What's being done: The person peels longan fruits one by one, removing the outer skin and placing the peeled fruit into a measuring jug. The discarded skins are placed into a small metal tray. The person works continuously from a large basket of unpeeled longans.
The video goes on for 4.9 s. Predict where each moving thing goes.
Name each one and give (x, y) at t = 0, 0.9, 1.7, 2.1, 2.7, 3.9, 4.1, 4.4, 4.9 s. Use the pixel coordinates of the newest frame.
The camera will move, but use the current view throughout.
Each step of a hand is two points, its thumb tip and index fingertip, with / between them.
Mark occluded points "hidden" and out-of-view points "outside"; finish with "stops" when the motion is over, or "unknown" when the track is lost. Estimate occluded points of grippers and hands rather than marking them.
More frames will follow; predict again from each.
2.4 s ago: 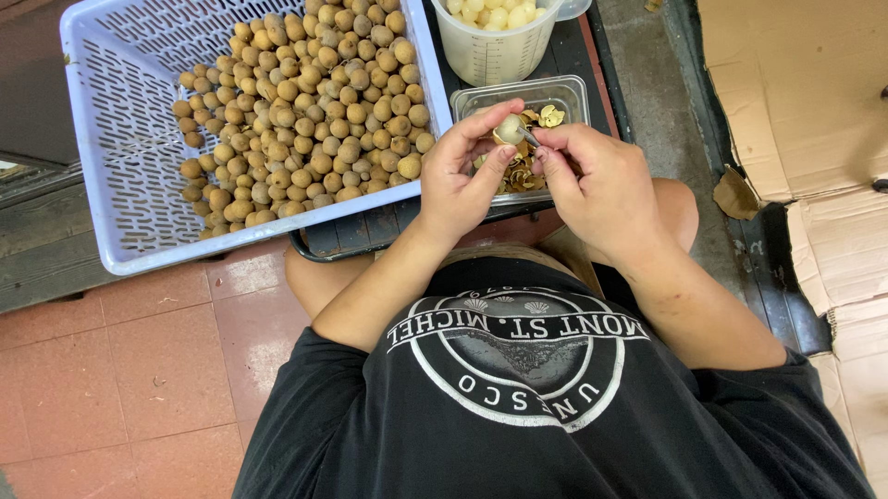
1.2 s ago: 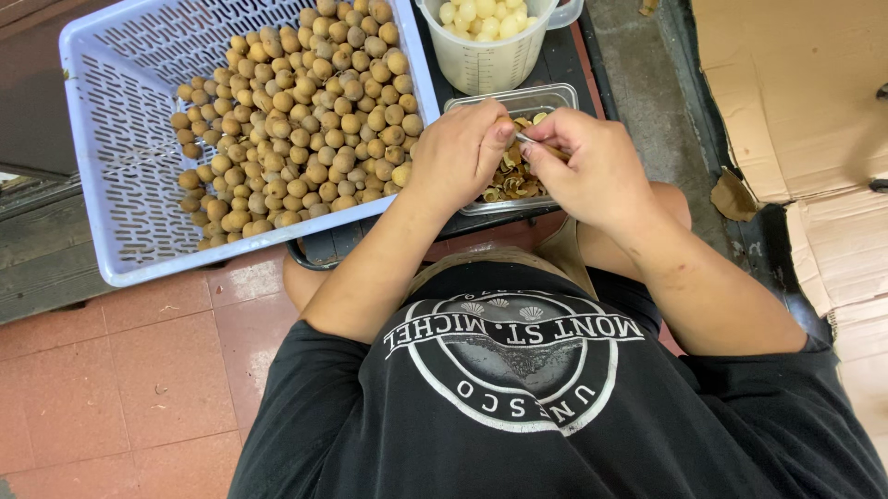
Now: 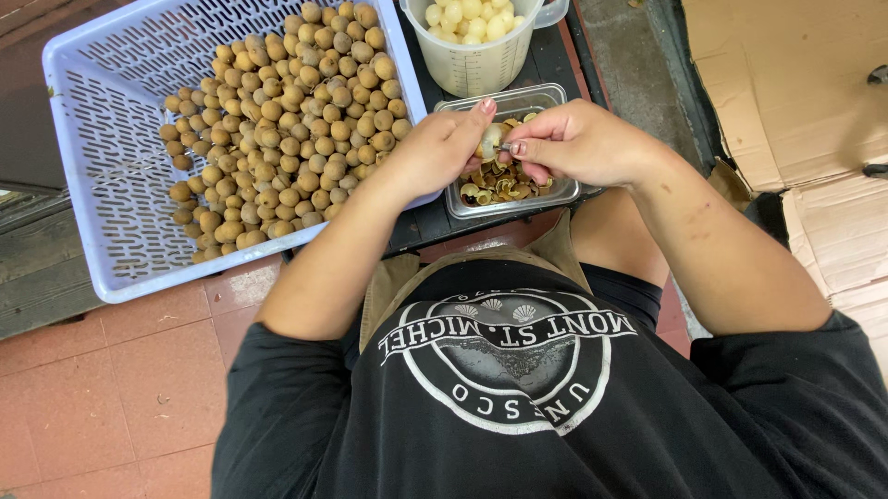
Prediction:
small metal pitting knife: (505, 147) (512, 140) (540, 118) (512, 131) (539, 104) hidden hidden (528, 65) (528, 148)
longan fruit: (490, 140) (492, 143) (478, 113) (488, 126) (501, 124) (539, 77) hidden hidden hidden
left hand: (490, 107)/(477, 155) (495, 124)/(483, 143) (479, 116)/(480, 103) (484, 140)/(493, 95) (487, 137)/(501, 110) (480, 136)/(484, 112) (471, 163)/(480, 112) (231, 76)/(239, 71) (234, 68)/(221, 46)
right hand: (514, 149)/(504, 163) (521, 147)/(509, 148) (530, 137)/(519, 122) (511, 127)/(505, 114) (521, 111)/(518, 104) (553, 100)/(551, 42) outside (539, 85)/(526, 37) (533, 162)/(513, 125)

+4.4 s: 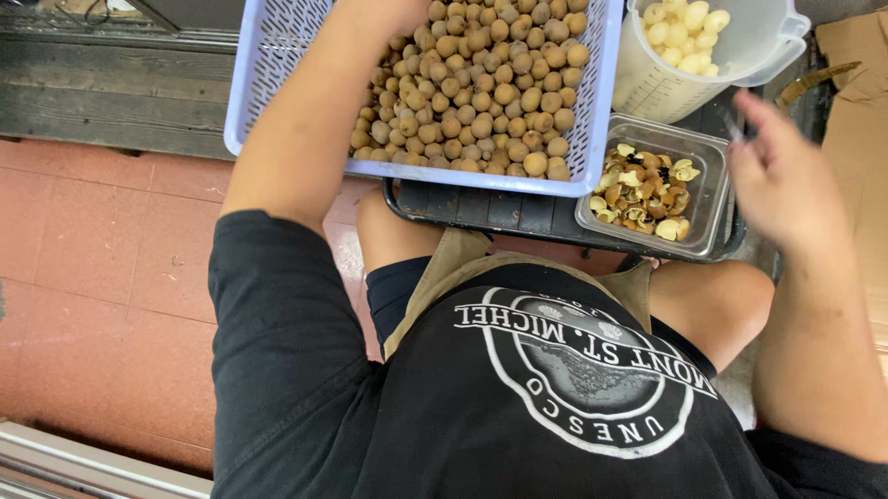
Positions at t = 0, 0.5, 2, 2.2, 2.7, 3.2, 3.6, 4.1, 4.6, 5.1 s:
small metal pitting knife: (733, 128) (701, 204) (710, 185) (678, 216) (683, 212) (690, 211) (693, 203) (698, 207) (693, 200) (694, 198)
longan fruit: hidden hidden (658, 216) (660, 193) (665, 202) (670, 192) (670, 192) (676, 196) (657, 188) (669, 192)
left hand: (444, 15)/(449, 13) (438, 8)/outside (655, 211)/(670, 212) (656, 203)/(672, 182) (666, 218)/(679, 187) (657, 207)/(680, 175) (660, 211)/(679, 176) (677, 208)/(686, 181) (656, 161)/(662, 193) (676, 176)/(662, 184)
right hand: (736, 150)/(746, 100) (700, 218)/(696, 176) (719, 196)/(706, 171) (693, 235)/(697, 205) (698, 226)/(692, 221) (700, 232)/(698, 215) (703, 226)/(706, 208) (700, 229)/(713, 219) (698, 221)/(712, 214) (699, 217)/(710, 213)

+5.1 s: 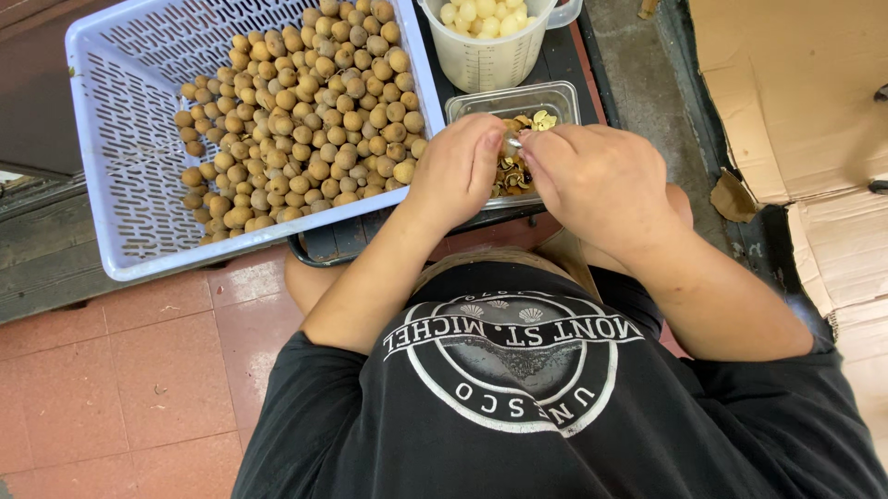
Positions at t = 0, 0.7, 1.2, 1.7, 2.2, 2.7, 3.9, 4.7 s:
longan fruit: (505, 141) (504, 148) (494, 131) (500, 132) (505, 140) hidden (504, 125) (535, 18)
left hand: (498, 126)/(500, 136) (499, 112)/(494, 157) (493, 102)/(499, 146) (496, 145)/(506, 102) (501, 149)/(512, 106) (502, 155)/(515, 122) (494, 136)/(495, 108) (475, 143)/(493, 124)
right hand: (528, 157)/(533, 150) (524, 148)/(512, 165) (525, 133)/(518, 154) (528, 138)/(517, 118) (531, 146)/(520, 129) (521, 153)/(525, 142) (540, 157)/(532, 101) (563, 49)/(542, 11)

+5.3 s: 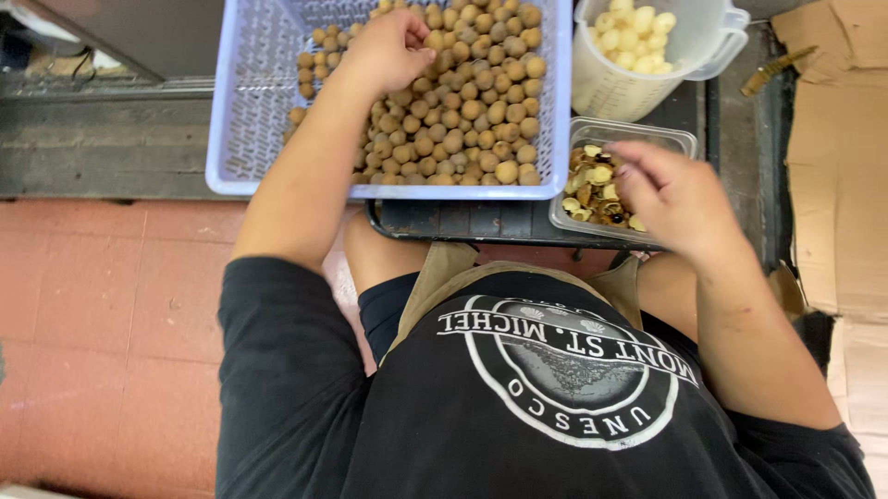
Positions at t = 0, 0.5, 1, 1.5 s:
longan fruit: hidden (591, 136) (606, 157) hidden
left hand: (435, 55)/(424, 39) (582, 127)/(609, 123) (604, 160)/(623, 151) (607, 158)/(615, 162)
right hand: (627, 171)/(615, 146) (641, 185)/(633, 135) (642, 190)/(626, 153) (636, 183)/(629, 153)

